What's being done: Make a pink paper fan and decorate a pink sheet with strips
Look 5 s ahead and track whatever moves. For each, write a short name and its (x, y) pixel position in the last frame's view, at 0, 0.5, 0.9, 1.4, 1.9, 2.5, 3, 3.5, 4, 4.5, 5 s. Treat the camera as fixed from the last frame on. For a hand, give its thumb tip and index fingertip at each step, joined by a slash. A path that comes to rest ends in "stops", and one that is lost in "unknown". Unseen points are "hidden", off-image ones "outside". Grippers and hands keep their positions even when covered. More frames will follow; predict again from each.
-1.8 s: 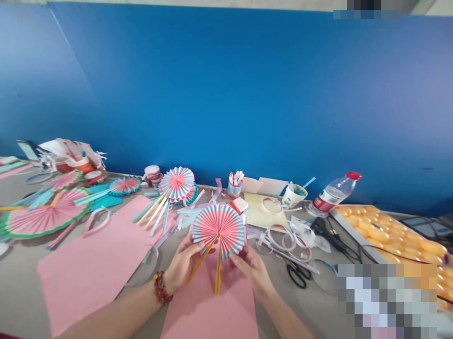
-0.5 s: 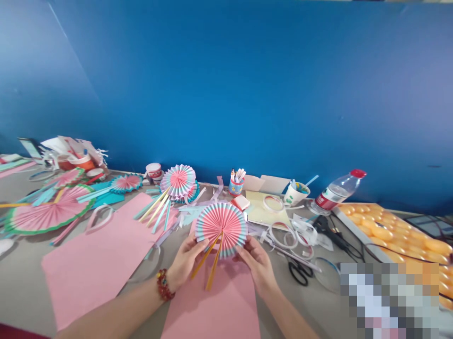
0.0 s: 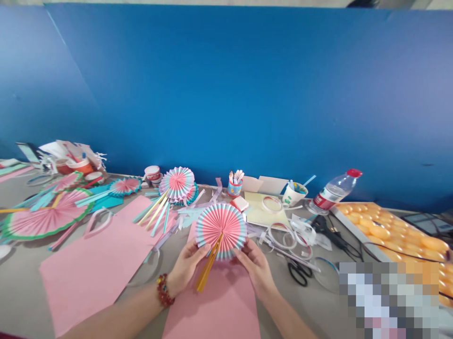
pink paper fan with blue rim and yellow handles: (222, 232) (222, 232) (221, 232) (222, 232) (221, 231) (220, 233) (220, 232) (224, 234) (227, 233) (231, 233) (234, 231)
left hand: (211, 245)/(214, 237) (212, 247)/(214, 237) (212, 247)/(214, 237) (212, 245)/(214, 239) (211, 245)/(213, 240) (209, 243)/(212, 239) (208, 241)/(214, 242) (204, 239)/(218, 248) (211, 244)/(215, 241) (217, 252)/(217, 249) (217, 252)/(214, 261)
right hand: (236, 248)/(233, 240) (236, 249)/(233, 240) (237, 249)/(233, 240) (238, 250)/(235, 242) (238, 249)/(235, 242) (245, 247)/(238, 245) (245, 244)/(239, 245) (246, 246)/(239, 238) (241, 246)/(244, 230) (246, 245)/(244, 231) (252, 242)/(251, 224)

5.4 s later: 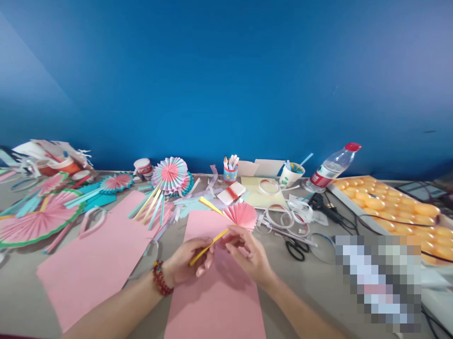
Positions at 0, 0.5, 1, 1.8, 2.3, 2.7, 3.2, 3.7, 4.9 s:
pink paper fan with blue rim and yellow handles: (237, 220) (230, 222) (225, 220) (223, 222) (218, 228) (217, 227) (234, 246) (236, 251) (237, 266)
left hand: (213, 240)/(212, 253) (214, 244)/(211, 253) (212, 244)/(213, 249) (215, 248)/(216, 245) (213, 246)/(219, 249) (222, 236)/(226, 242) (243, 230)/(241, 237) (242, 236)/(243, 246) (236, 243)/(237, 251)
right hand: (231, 245)/(228, 227) (224, 252)/(218, 241) (225, 255)/(219, 237) (225, 255)/(220, 251) (228, 254)/(223, 255) (233, 248)/(230, 250) (250, 242)/(248, 248) (253, 248)/(249, 253) (248, 257)/(244, 251)

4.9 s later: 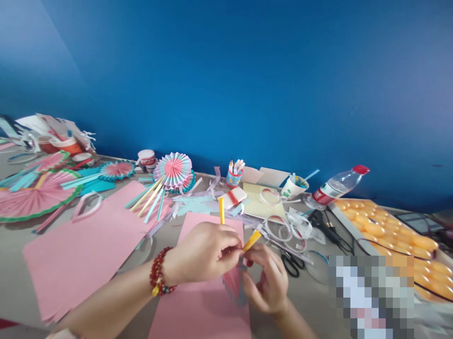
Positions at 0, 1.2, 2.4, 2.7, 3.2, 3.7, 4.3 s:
pink paper fan with blue rim and yellow handles: (237, 276) (229, 274) (115, 205) (85, 174) (89, 174) stops
left hand: (237, 251)/(237, 260) (214, 252)/(227, 258) (95, 212)/(101, 207) (115, 187)/(116, 181) (204, 281)/(213, 245) (199, 277)/(210, 243) (189, 251)/(198, 229)
right hand: (247, 267)/(244, 261) (245, 233)/(246, 239) (227, 239)/(230, 248) (228, 238)/(229, 247) (227, 240)/(229, 249) (230, 269)/(220, 251) (250, 319)/(232, 312)

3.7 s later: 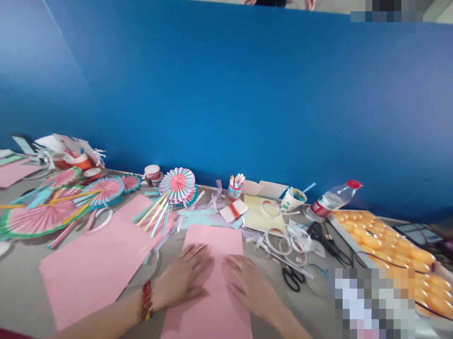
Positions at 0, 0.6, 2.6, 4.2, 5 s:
pink paper sheet: (211, 282) (211, 282) (230, 269) (278, 272) (215, 296)
left hand: (203, 292)/(212, 257) (192, 265)/(200, 243) (200, 254)/(206, 249) (210, 296)/(224, 264) (186, 296)/(203, 297)
right hand: (231, 283)/(222, 265) (252, 334)/(234, 327) (258, 287)/(246, 275) (289, 268)/(284, 265) (264, 299)/(253, 275)

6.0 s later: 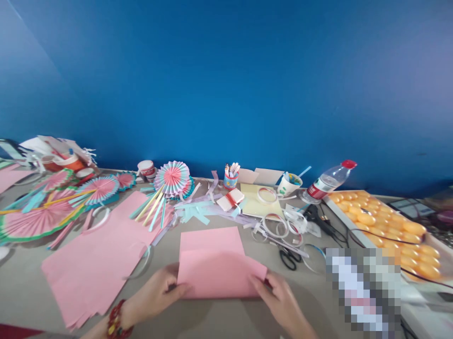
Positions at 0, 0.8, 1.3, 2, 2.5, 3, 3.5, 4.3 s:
left hand: (191, 284)/(187, 295) (196, 278)/(206, 255) (198, 285)/(207, 259) (200, 301)/(207, 265) (201, 297)/(205, 262) unknown
right hand: (252, 277)/(246, 275) (241, 246)/(236, 229) (243, 247)/(234, 242) (245, 260)/(235, 248) (246, 261)/(235, 246) (246, 260)/(235, 246) (245, 259)/(235, 246) (249, 258)/(239, 247)

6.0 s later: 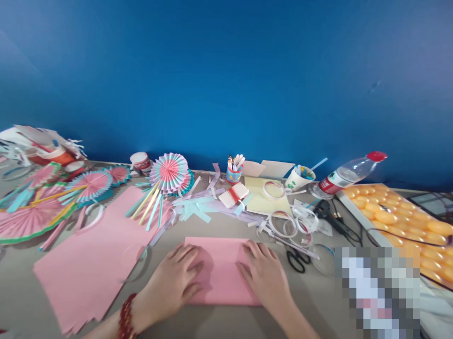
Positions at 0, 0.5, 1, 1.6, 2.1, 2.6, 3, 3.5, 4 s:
left hand: (199, 283)/(205, 264) (214, 286)/(208, 263) (212, 306)/(207, 263) (183, 297)/(199, 275) (210, 286)/(225, 265) (210, 305)/(224, 269) (211, 305)/(225, 270) (211, 306)/(225, 271) (209, 298)/(222, 263)
right hand: (244, 260)/(241, 248) (227, 275)/(241, 251) (228, 286)/(240, 250) (229, 292)/(240, 251) (228, 289)/(240, 251) (209, 305)/(221, 249) (250, 302)/(252, 253) outside/(236, 299) (248, 285)/(239, 257)

